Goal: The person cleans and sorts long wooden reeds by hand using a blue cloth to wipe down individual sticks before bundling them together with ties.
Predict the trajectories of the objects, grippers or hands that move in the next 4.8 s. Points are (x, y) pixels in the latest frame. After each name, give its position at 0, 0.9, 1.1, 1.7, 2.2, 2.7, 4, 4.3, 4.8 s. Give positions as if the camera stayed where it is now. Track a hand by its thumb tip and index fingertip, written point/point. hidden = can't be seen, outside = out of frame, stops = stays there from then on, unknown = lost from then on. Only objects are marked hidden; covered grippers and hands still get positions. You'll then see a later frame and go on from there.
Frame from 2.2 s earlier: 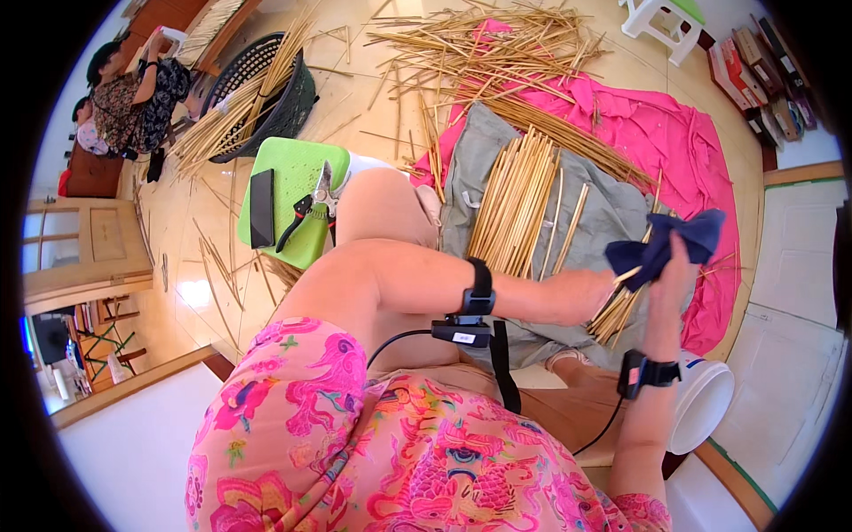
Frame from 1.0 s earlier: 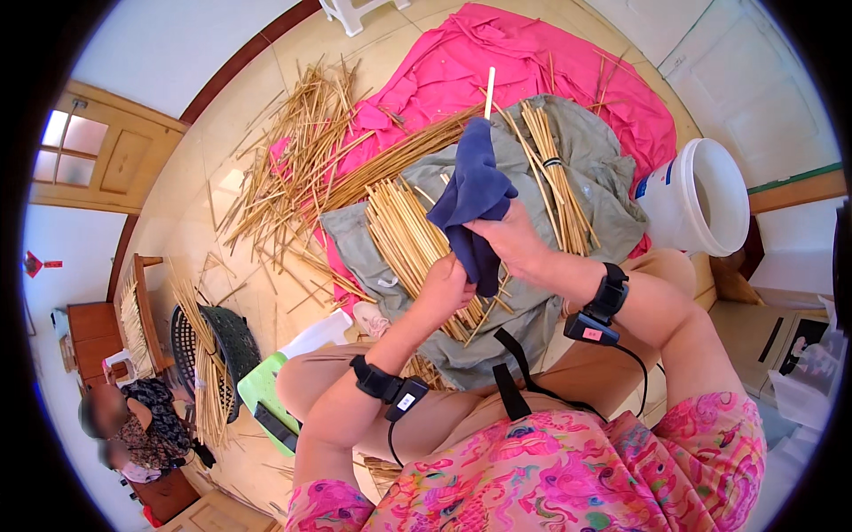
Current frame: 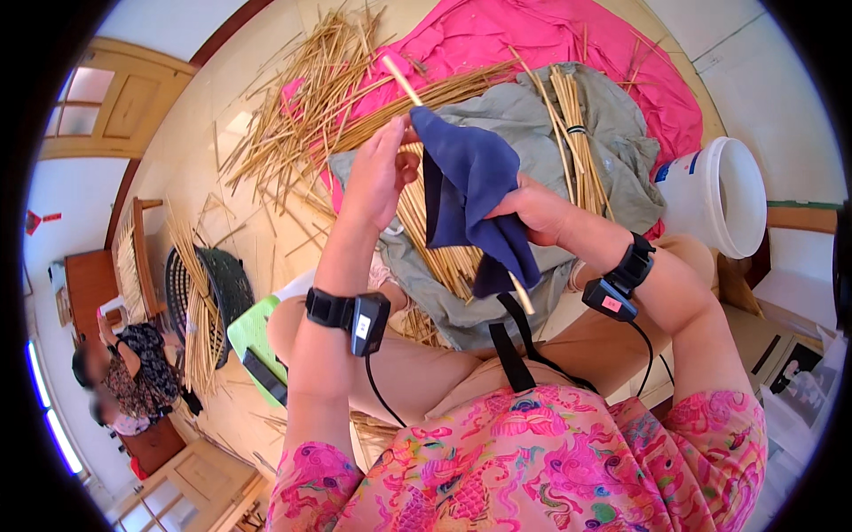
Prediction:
dark blue cloth: (474, 194) (565, 97) (560, 96) (589, 83) (589, 88) (584, 88) (481, 141) (536, 86) (504, 131)
long pale reed: (459, 176) (398, 229) (412, 228) (415, 194) (425, 194) (423, 198) hidden hidden hidden
long, slightly curved pale reed: (472, 185) (472, 185) (472, 185) (472, 185) (472, 185) (472, 185) (478, 141) (498, 187) (479, 174)
left hand: (398, 118)/(420, 119) (382, 181)/(380, 189) (408, 188)/(403, 194) (469, 189)/(465, 191) (427, 209)/(414, 213) (435, 208)/(427, 213) (469, 183)/(462, 170) (498, 204)/(499, 213) (477, 183)/(482, 193)
right hand: (480, 206)/(460, 184) (558, 95)/(552, 83) (555, 99)/(549, 84) (590, 84)/(584, 70) (590, 88)/(583, 75) (582, 79)/(577, 68) (471, 166)/(473, 146) (526, 86)/(529, 76) (490, 143)/(491, 126)

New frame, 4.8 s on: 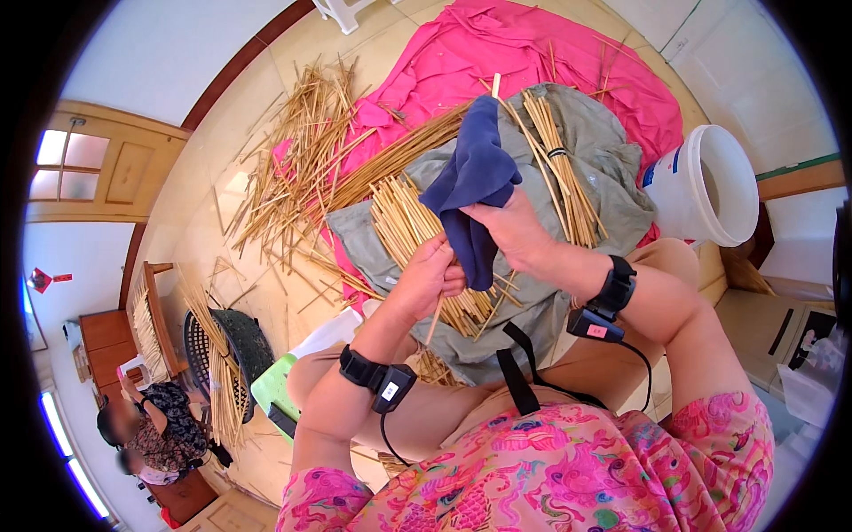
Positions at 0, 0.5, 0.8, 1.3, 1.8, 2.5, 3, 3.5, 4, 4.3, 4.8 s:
dark blue cloth: (473, 184) (525, 120) (498, 136) (522, 120) (522, 111) (474, 177) (562, 84) (471, 188) (498, 149) (507, 133) (523, 141)
long, slightly curved pale reed: (465, 219) (483, 218) (471, 221) (483, 195) (492, 192) (468, 176) (509, 191) (468, 183) (486, 184) (496, 180) (544, 206)
left hand: (457, 237)/(463, 245) (465, 241)/(467, 269) (458, 235)/(465, 261) (462, 242)/(465, 259) (472, 261)/(460, 268) (446, 227)/(467, 243) (465, 258)/(471, 280) (452, 235)/(465, 255) (464, 246)/(469, 258) (482, 253)/(476, 255) (233, 321)/(225, 310)
right hand: (461, 199)/(460, 181) (513, 118)/(510, 103) (490, 145)/(487, 126) (513, 119)/(511, 107) (510, 111)/(511, 100) (465, 185)/(463, 167) (556, 68)/(557, 62) (461, 201)/(458, 185) (493, 150)/(494, 137) (491, 144)/(496, 129) (518, 125)/(519, 111)

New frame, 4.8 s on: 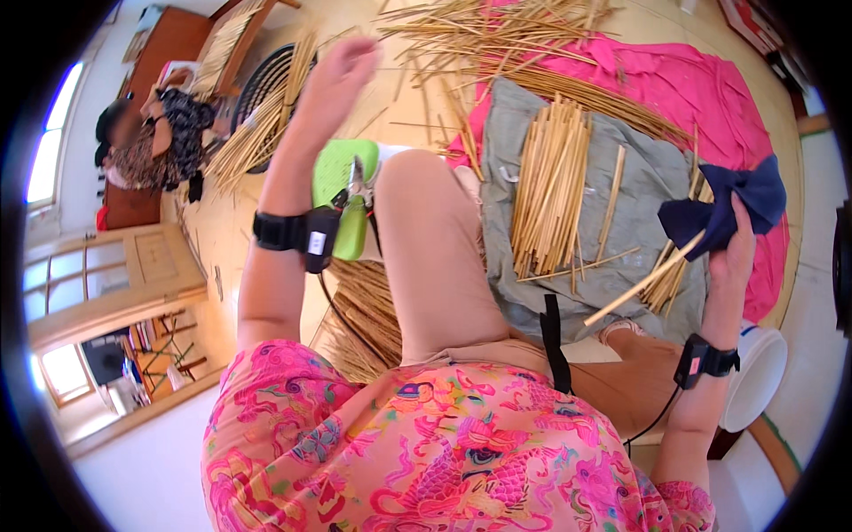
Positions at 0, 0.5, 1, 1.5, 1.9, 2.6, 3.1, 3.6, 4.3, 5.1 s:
dark blue cloth: (722, 205) (714, 193) (711, 195) (709, 193) (708, 195) (713, 207) (741, 188) (736, 187) (766, 219) (690, 196)
long, slightly curved pale reed: (682, 253) (673, 242) (669, 244) (667, 246) (667, 248) (660, 247) (681, 221) (673, 203) (661, 184) (653, 207)
left hand: (378, 65)/(375, 51) (315, 211)/(289, 216) (314, 206)/(293, 210) (314, 204)/(293, 210) (315, 183)/(288, 180) (671, 234)/(665, 231) (653, 232)/(648, 250) (640, 220)/(636, 216) (651, 201)/(642, 208) (657, 203)/(647, 223)
right hand: (733, 194)/(736, 186) (724, 184)/(725, 177) (721, 184)/(722, 177) (718, 184)/(720, 176) (716, 184)/(718, 176) (706, 200)/(708, 193) (740, 180)/(742, 174) (728, 182)/(732, 177) (768, 206)/(765, 203) (687, 192)/(692, 181)

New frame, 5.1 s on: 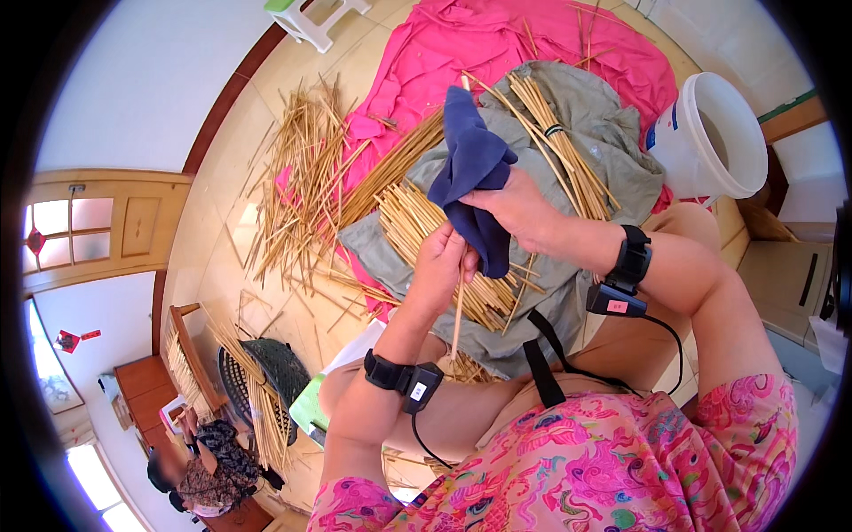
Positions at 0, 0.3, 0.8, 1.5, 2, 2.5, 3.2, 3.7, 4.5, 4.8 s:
dark blue cloth: (473, 176) (519, 82) (475, 152) (489, 116) (539, 80) (539, 83) (542, 88) (547, 84) (576, 82) (567, 86)
long, slightly curved pale reed: (465, 223) (486, 186) (471, 172) (472, 199) (423, 241) (434, 268) (433, 258) hidden hidden hidden
short, thick yellow reed: (469, 193) (469, 193) (469, 193) (469, 193) (469, 193) (469, 193) (469, 193) (469, 193) (470, 191) (454, 143)
left hand: (461, 220)/(476, 239) (471, 230)/(482, 247) (474, 236)/(483, 252) (468, 233)/(480, 240) (426, 242)/(433, 245) (434, 267)/(436, 272) (454, 269)/(447, 271) (485, 245)/(482, 247) (499, 222)/(495, 229) (478, 185)/(483, 191)
right hand: (462, 183)/(463, 162) (500, 90)/(504, 81) (467, 164)/(468, 146) (476, 123)/(479, 109) (528, 45)/(534, 36) (531, 51)/(527, 46) (538, 58)/(536, 50) (547, 49)/(542, 44) (578, 59)/(578, 47) (554, 84)/(557, 73)

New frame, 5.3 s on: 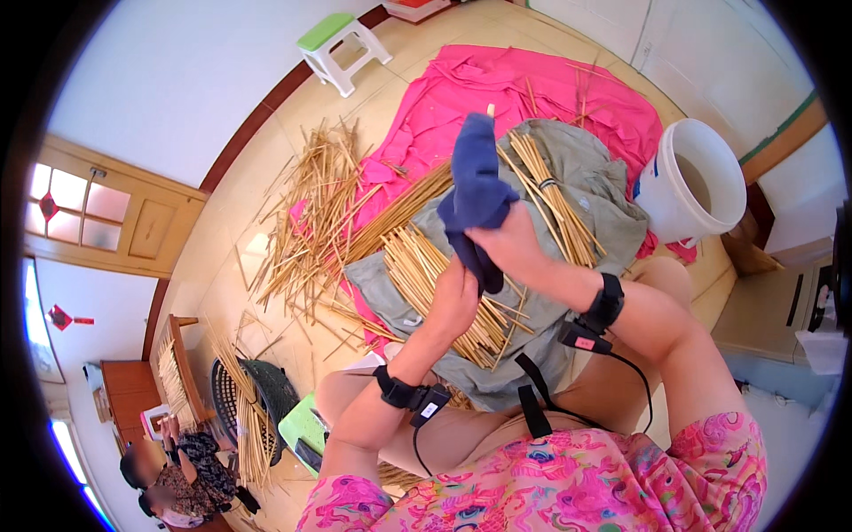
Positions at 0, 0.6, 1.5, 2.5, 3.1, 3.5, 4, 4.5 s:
dark blue cloth: (477, 197) (488, 192) (484, 193) (476, 201) (477, 203) (516, 141) (492, 168) (471, 199)
short, thick yellow reed: (477, 199) (482, 208) (469, 196) (467, 190) (463, 198) (483, 213) (468, 223) (458, 214)
left hand: (474, 262)/(480, 259) (471, 273)/(465, 308) (471, 270)/(470, 272) (457, 252)/(473, 272) (465, 260)/(471, 270) (482, 270)/(472, 280) (464, 258)/(474, 284) (450, 252)/(463, 279)
right hand: (467, 218)/(470, 195) (479, 206)/(480, 186) (473, 214)/(477, 194) (467, 215)/(467, 198) (467, 215)/(467, 198) (495, 151)/(498, 143) (480, 178)/(480, 165) (461, 210)/(462, 197)

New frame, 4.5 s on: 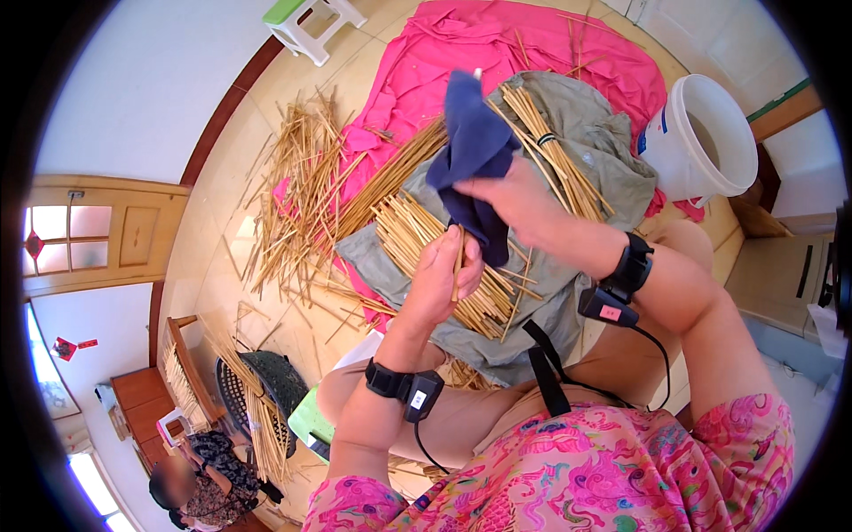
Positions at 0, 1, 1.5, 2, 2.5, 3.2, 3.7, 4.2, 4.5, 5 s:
dark blue cloth: (473, 162) (523, 93) (498, 121) (472, 168) (450, 246) (451, 259) (455, 247) (496, 153) (498, 144) (506, 137)
short, thick yellow reed: (466, 189) (498, 187) (484, 202) (468, 179) (444, 252) (409, 246) (362, 229) (382, 247) (409, 270) (415, 259)
left hand: (453, 225)/(470, 256) (492, 248)/(475, 261) (482, 240)/(487, 269) (454, 221)/(457, 240) (369, 190)/(385, 189) (339, 193)/(349, 202) (285, 206)/(297, 208) (360, 223)/(365, 229) (410, 248)/(411, 256) (407, 233)/(405, 236)
right hand: (462, 176)/(461, 160) (502, 103)/(502, 95) (481, 139)/(479, 121) (462, 194)/(457, 175) (462, 269)/(438, 245) (450, 277)/(436, 262) (458, 267)/(446, 252) (484, 156)/(477, 143) (483, 149)/(478, 137) (496, 133)/(491, 123)

